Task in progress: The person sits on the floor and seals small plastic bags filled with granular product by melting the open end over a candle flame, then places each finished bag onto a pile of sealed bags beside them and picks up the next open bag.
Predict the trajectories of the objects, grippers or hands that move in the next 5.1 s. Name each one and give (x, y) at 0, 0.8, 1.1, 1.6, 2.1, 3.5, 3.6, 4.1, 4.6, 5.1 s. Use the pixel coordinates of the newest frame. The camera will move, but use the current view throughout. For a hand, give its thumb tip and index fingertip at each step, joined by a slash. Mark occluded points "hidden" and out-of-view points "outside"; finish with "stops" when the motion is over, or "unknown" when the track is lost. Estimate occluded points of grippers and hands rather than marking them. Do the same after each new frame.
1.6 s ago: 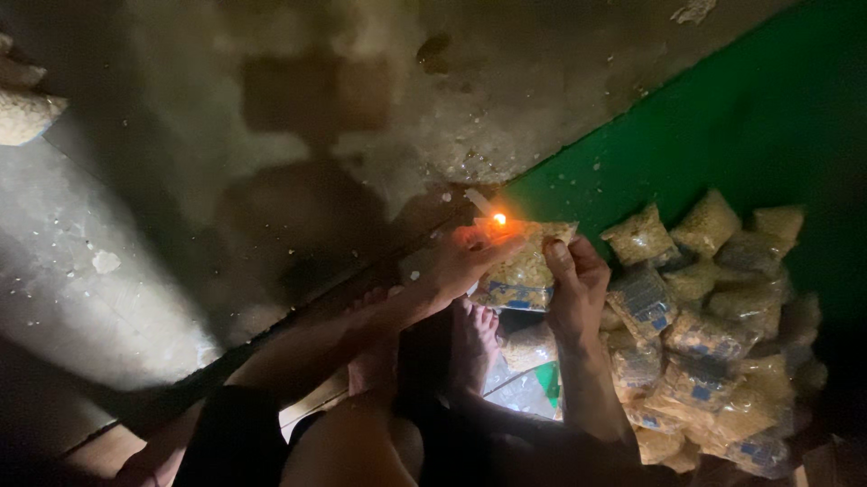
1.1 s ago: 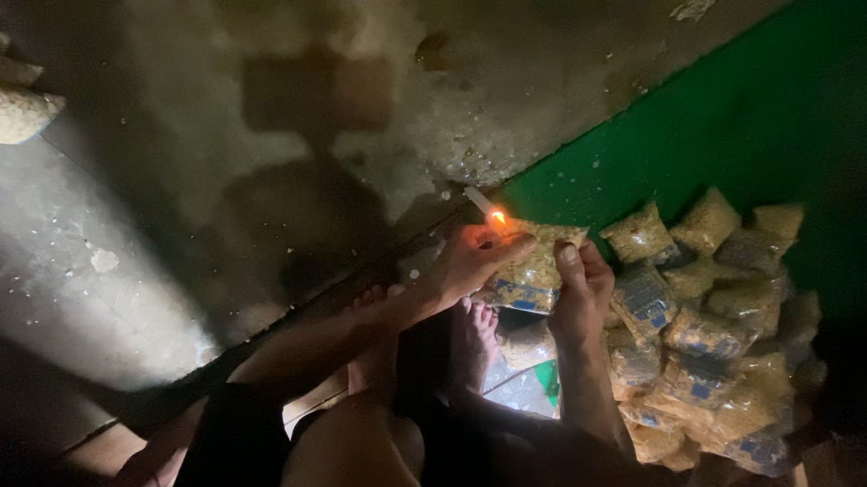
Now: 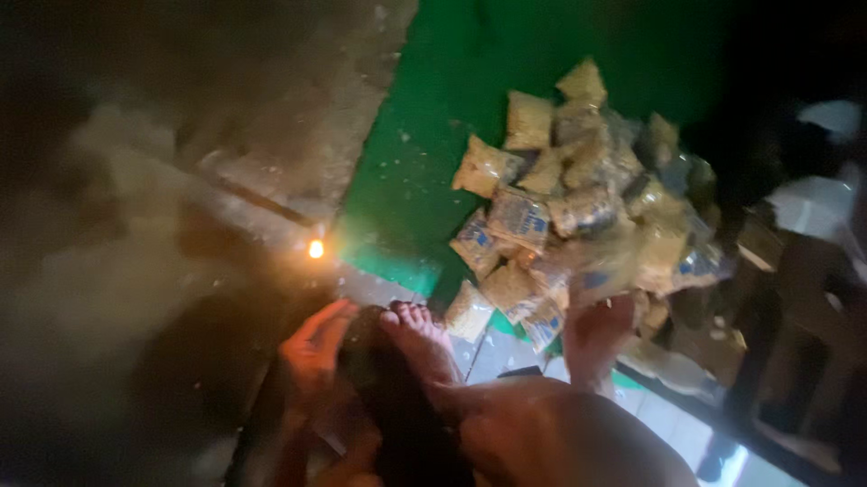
small plastic bag of grains: hidden outside (159, 310) (357, 225) (375, 232) (402, 233) (399, 238) (376, 217) (342, 190) (343, 183)
left hand: (340, 322)/(341, 306) outside (143, 316)/(133, 312) (371, 252)/(335, 209) (364, 247)/(364, 232) (412, 251)/(396, 221) (409, 252)/(393, 224) (373, 216)/(378, 211) (347, 199)/(350, 192) (345, 190)/(348, 177)
right hand: (613, 296)/(595, 274) (464, 281)/(458, 278) (418, 300)/(396, 276) (379, 243)/(358, 212) (406, 231)/(384, 207) (410, 240)/(397, 219) (406, 239)/(392, 221) (374, 208)/(367, 197) (331, 169)/(320, 157) (337, 159)/(335, 155)

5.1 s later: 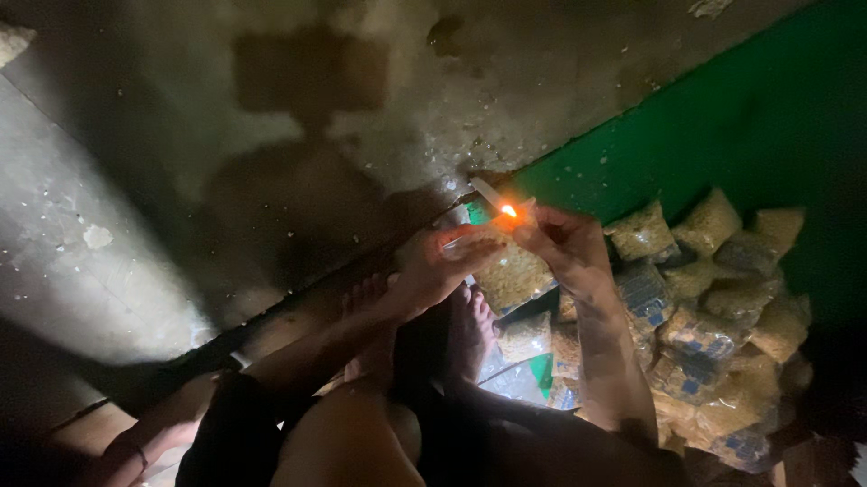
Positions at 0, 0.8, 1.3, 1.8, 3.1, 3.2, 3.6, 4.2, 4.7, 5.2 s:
small plastic bag of grains: (511, 268) (521, 252) (528, 256) (538, 262) hidden hidden hidden hidden hidden (795, 266)
small plastic bag of grains: (12, 43) (12, 43) (12, 43) (12, 43) (12, 43) (12, 43) (184, 177) (507, 300) (500, 306) (508, 306)
left hand: (492, 253)/(499, 234) (511, 234)/(522, 223) (529, 233)/(536, 224) (539, 239)/(542, 231) (106, 151)/(6, 119) (8, 119)/outside (212, 209)/(214, 205) (514, 344)/(513, 293) (484, 307)/(488, 299) (491, 331)/(496, 327)
right hand: (519, 233)/(519, 227) (545, 224)/(541, 213) (561, 231)/(554, 221) (576, 241)/(569, 227) (543, 361)/(541, 344) (529, 370)/(531, 355) (517, 370)/(518, 359) (511, 330)/(517, 288) (542, 324)/(533, 314) (549, 333)/(539, 322)

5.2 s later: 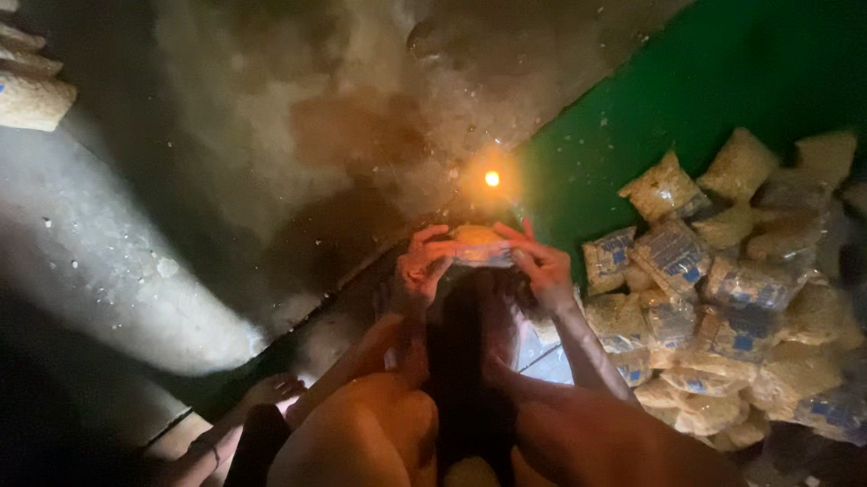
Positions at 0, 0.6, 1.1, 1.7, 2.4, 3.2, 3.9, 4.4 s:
small plastic bag of grains: (480, 245) (475, 250) (472, 260) (455, 234) (429, 192) (431, 169) (448, 173) (450, 172)
left hand: (448, 258)/(454, 255) (458, 257)/(451, 236) (466, 266)/(464, 236) (411, 218)/(425, 201) (355, 154)/(377, 151) (368, 132)/(388, 121) (388, 128)/(404, 132) (386, 118)/(403, 122)
right hand: (510, 254)/(499, 246) (501, 242)/(495, 238) (471, 260)/(469, 231) (393, 202)/(392, 187) (352, 122)/(372, 126) (366, 95)/(366, 72) (406, 108)/(407, 93) (416, 108)/(418, 94)

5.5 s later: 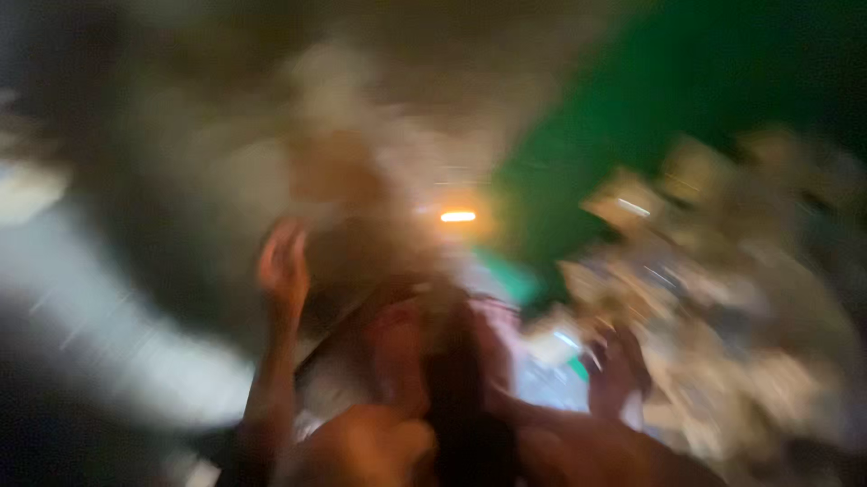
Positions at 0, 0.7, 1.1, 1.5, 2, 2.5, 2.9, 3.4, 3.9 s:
small plastic bag of grains: (27, 192) (109, 198) (372, 201) (506, 249) (508, 244) (510, 242) (533, 246) (532, 259) (508, 249)
left hand: (301, 238)/(299, 233) (79, 182)/(75, 183) (350, 220)/(340, 216) (500, 280)/(484, 218) (487, 248)/(492, 239) (482, 261)/(488, 257) (499, 257)/(501, 257) (523, 275)/(528, 241) (522, 263)/(509, 222)
right hand: (653, 352)/(625, 327) (548, 334)/(544, 323) (478, 285)/(469, 233) (502, 267)/(496, 233) (530, 261)/(524, 231) (541, 254)/(530, 254) (561, 249)/(551, 242) (535, 263)/(534, 235) (517, 254)/(511, 232)

